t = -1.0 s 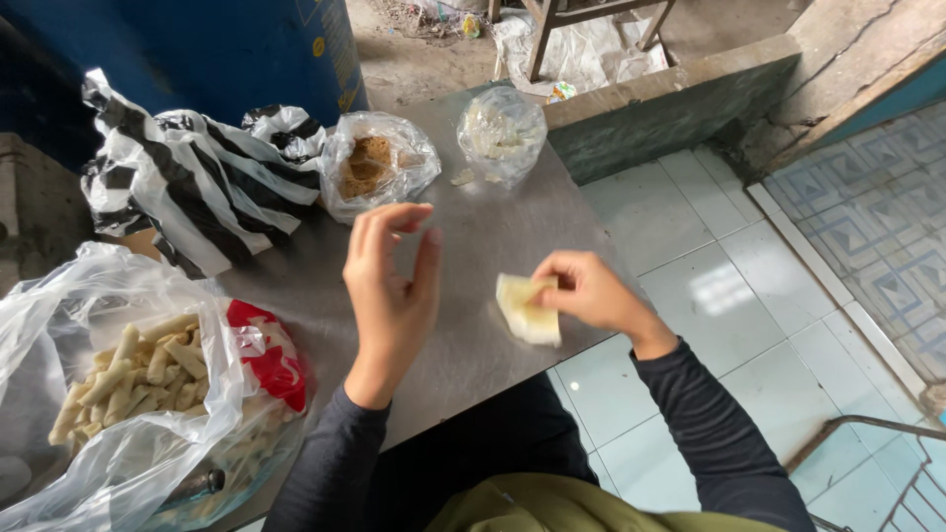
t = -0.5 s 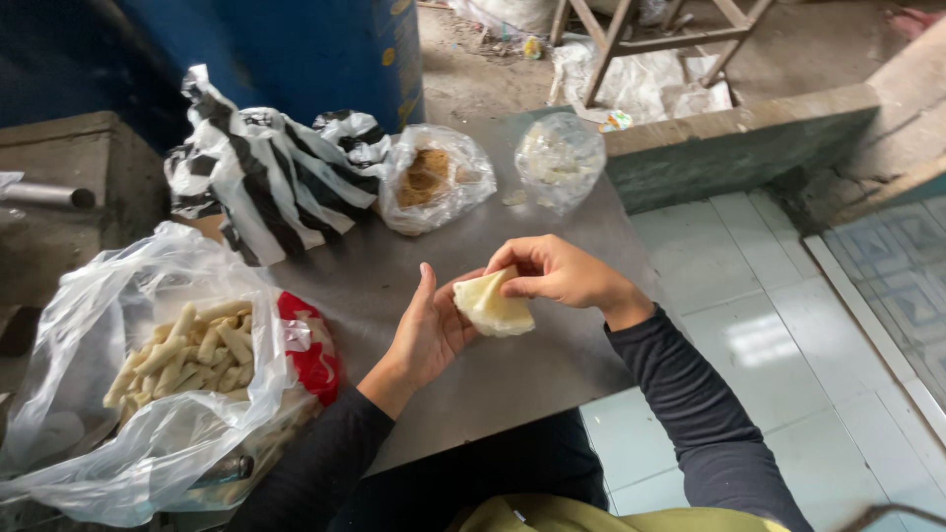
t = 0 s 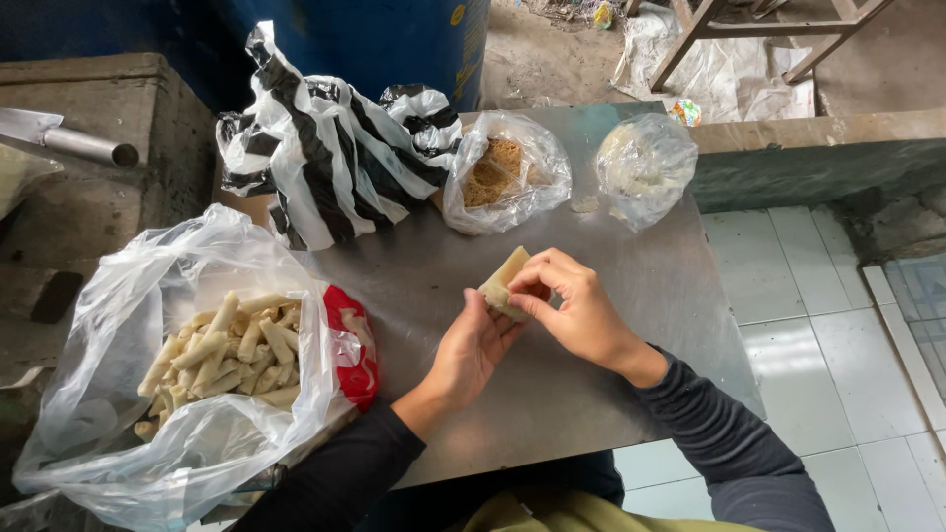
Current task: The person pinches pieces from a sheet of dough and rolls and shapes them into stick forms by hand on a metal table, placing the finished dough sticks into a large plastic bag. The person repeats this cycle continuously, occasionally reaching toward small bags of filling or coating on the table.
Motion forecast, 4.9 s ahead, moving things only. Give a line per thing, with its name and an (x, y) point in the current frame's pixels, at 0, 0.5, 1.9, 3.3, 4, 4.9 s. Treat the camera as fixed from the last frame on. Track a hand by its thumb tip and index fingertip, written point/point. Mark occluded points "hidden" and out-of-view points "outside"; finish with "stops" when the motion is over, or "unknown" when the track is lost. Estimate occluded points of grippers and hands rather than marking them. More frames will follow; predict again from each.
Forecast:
stack of pale dough wrappers: (504, 287) (509, 297) (507, 296) (477, 289) (481, 289) (507, 302)
thin triangular dough wrapper: hidden hidden hidden (593, 224) (548, 263) (559, 258)
left hand: (473, 293)/(514, 279) (491, 299)/(501, 282) (463, 301)/(507, 285) (467, 292)/(471, 275) (474, 296)/(473, 273) (511, 325)/(503, 276)
right hand: (514, 300)/(515, 288) (526, 283)/(523, 282) (519, 326)/(522, 292) (591, 228)/(589, 221) (555, 291)/(546, 280) (518, 327)/(521, 306)

